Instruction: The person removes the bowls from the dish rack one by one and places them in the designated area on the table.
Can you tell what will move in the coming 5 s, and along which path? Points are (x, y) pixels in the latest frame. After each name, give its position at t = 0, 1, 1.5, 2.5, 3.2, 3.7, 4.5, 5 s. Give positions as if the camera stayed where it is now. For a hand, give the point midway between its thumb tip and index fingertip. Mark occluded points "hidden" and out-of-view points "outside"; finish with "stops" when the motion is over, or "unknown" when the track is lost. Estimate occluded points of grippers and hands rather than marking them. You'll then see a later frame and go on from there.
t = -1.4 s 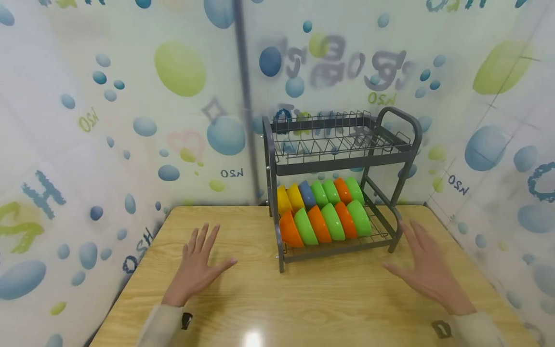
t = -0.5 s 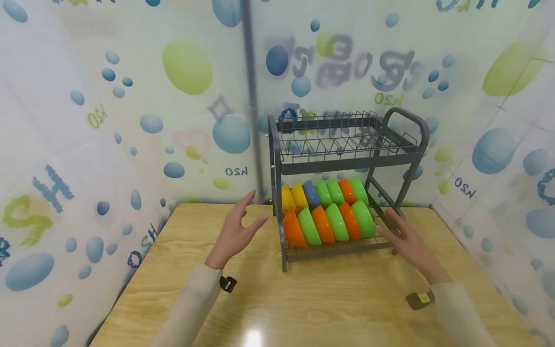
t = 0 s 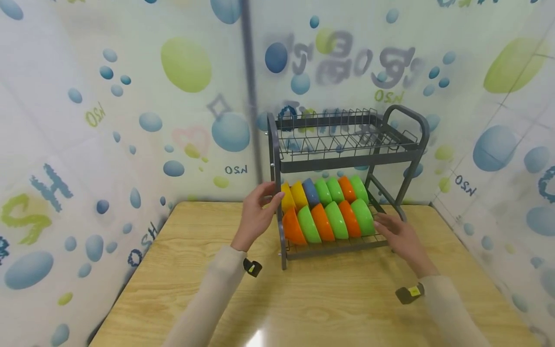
green plastic bowl: (363, 218) (364, 217) (369, 216) (357, 209) (335, 221) (317, 239) (304, 247) (295, 242)
left hand: (277, 189) (277, 191) (277, 191) (277, 192) (278, 206) (301, 246) (294, 268) (285, 263)
right hand: (371, 218) (367, 222) (374, 217) (367, 218) (347, 235) (327, 254) (313, 263) (320, 236)

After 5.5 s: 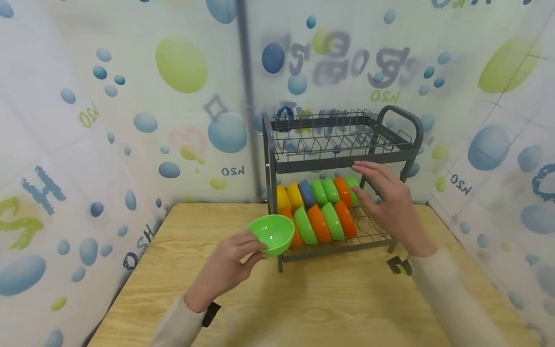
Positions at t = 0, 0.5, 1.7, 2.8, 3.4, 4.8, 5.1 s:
green plastic bowl: (271, 235) (247, 225) (238, 214) (241, 214) (242, 214) (234, 215) (234, 215)
left hand: (264, 255) (241, 245) (236, 226) (242, 227) (243, 225) (269, 194) (270, 191)
right hand: (348, 177) (365, 152) (361, 148) (362, 149) (362, 149) (362, 152) (364, 160)

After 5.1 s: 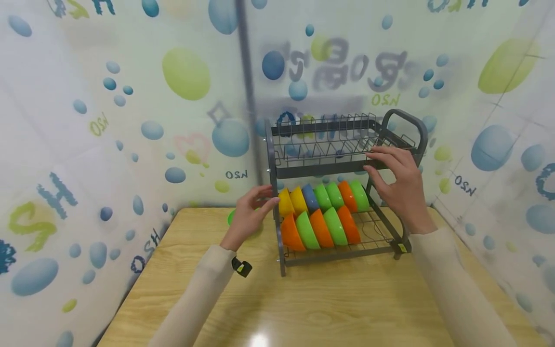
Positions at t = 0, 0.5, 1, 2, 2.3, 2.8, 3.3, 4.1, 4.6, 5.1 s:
orange plastic bowl: (349, 225) (349, 225) (349, 225) (348, 224) (350, 224) (352, 222) (355, 213) (332, 214) (307, 228) (300, 237)
left hand: (272, 194) (275, 195) (275, 195) (275, 196) (274, 196) (274, 196) (275, 197) (274, 197) (276, 213) (287, 257)
right hand: (363, 161) (372, 183) (362, 204) (349, 227) (350, 225) (357, 221) (363, 215) (342, 223) (321, 240) (312, 251)

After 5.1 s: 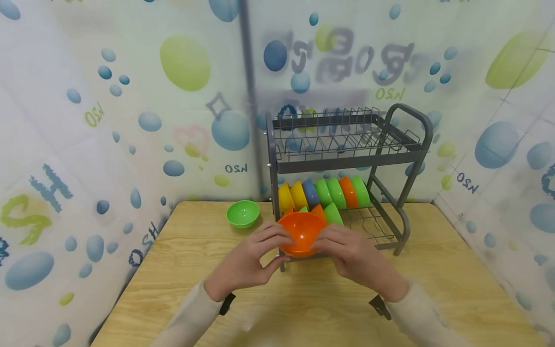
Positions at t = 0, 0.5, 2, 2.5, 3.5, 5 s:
orange plastic bowl: (301, 234) (290, 237) (213, 199) (206, 205) (204, 216) (202, 218)
left hand: (288, 254) (279, 256) (209, 215) (204, 216) (203, 229) (244, 199)
right hand: (313, 248) (302, 249) (274, 184) stops

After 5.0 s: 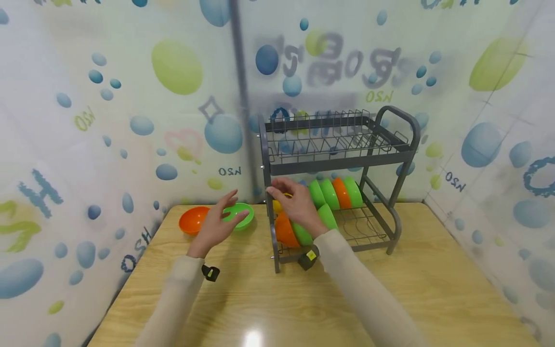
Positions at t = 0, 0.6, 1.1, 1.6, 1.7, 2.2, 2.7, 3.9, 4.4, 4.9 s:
green plastic bowl: (329, 219) (329, 219) (329, 219) (329, 219) (329, 219) (329, 223) (330, 222) (330, 203) (318, 207) (314, 215)
left hand: (238, 201) (260, 186) (265, 181) stops
right hand: (264, 187) (273, 189) (303, 198) (325, 212) (327, 215) (327, 225) (331, 220) (334, 208) (322, 220) (319, 231)

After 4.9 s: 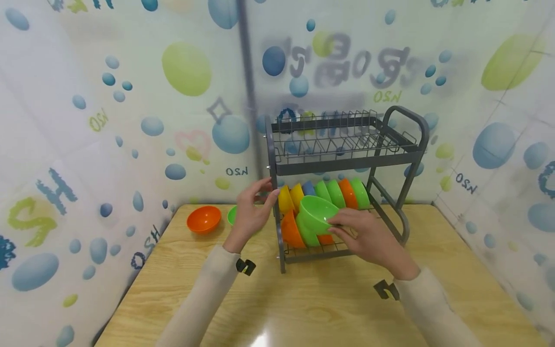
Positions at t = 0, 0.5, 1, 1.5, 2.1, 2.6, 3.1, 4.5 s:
green plastic bowl: (318, 215) (310, 221) (301, 231) (298, 237) (292, 236) (277, 225) (254, 210) (239, 205)
left hand: (272, 184) (278, 204) (289, 243) (285, 261) (283, 260) (269, 251) (250, 234) (239, 220)
right hand: (324, 231) (318, 239) (314, 249) (313, 254) (308, 250) (300, 236) (301, 218) (272, 187)

